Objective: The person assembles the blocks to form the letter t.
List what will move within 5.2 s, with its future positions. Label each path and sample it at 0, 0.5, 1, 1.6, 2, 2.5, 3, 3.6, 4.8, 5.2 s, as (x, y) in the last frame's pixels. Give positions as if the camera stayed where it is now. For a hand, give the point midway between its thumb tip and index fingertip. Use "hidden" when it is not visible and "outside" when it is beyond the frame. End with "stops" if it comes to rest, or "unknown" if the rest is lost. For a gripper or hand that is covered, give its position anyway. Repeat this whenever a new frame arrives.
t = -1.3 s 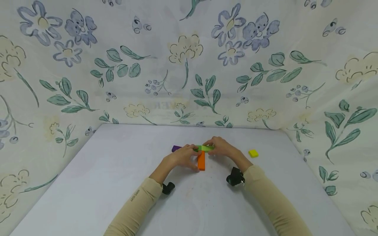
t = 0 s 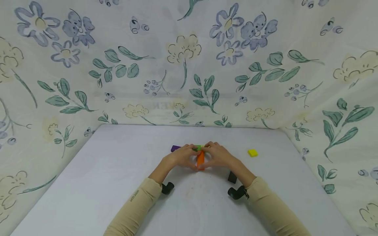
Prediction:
left hand: (194, 161) (194, 162) (194, 161) (194, 160) (193, 159) (181, 151) (174, 147) (171, 149) (172, 152) (172, 152)

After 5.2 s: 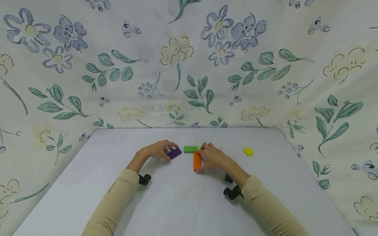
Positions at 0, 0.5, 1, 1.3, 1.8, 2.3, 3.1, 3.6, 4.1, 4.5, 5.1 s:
purple block: (174, 153) (174, 153) (173, 151) (173, 149) (174, 146) (178, 144) (184, 137) (188, 136) (191, 136) (194, 136) (196, 137)
left hand: (168, 154) (168, 154) (167, 153) (167, 151) (169, 148) (172, 146) (178, 139) (183, 138) (186, 139) (188, 138) (191, 140)

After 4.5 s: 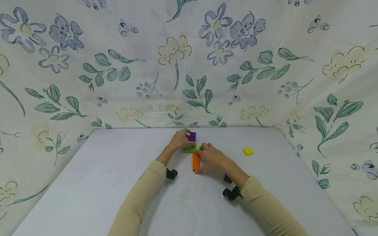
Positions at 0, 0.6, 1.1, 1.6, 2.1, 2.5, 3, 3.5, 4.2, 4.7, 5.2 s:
left hand: (187, 138) (189, 139) (190, 141) (190, 141) (190, 141) (191, 140) (192, 140) (190, 139) (190, 146) (191, 149) (191, 151)

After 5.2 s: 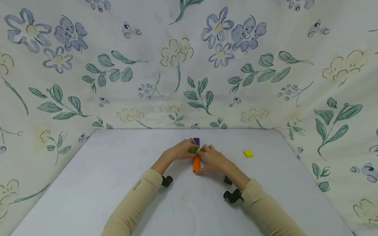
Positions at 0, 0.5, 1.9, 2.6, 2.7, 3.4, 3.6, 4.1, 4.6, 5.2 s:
right hand: (189, 164) (189, 163) (193, 164) (201, 162) (203, 162) (216, 157) (220, 156) (230, 155) (238, 153) (244, 154)

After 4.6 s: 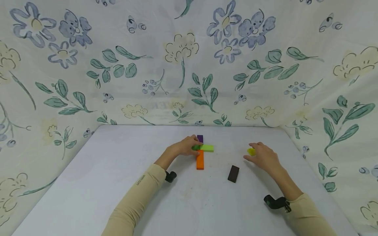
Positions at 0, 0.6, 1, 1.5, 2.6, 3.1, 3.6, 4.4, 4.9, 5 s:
small yellow block: (252, 151) (252, 151) (253, 151) (252, 151) (252, 151) (250, 151) (247, 151) (242, 153) (239, 155) (238, 155)
right hand: (242, 151) (248, 152) (249, 153) (248, 153) (249, 153) (246, 153) (243, 153) (238, 155) (235, 157) (234, 157)

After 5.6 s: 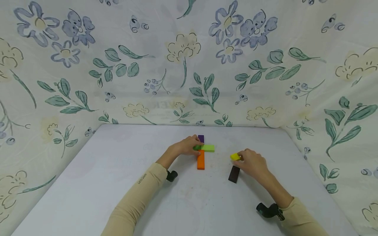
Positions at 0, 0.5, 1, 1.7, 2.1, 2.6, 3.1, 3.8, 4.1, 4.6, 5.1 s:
small yellow block: (235, 157) (232, 159) (229, 161) (225, 164) (220, 167) (214, 170) (208, 173) (205, 174) stops
right hand: (231, 159) (228, 161) (225, 163) (220, 167) (215, 170) (208, 173) (203, 176) (200, 177) stops

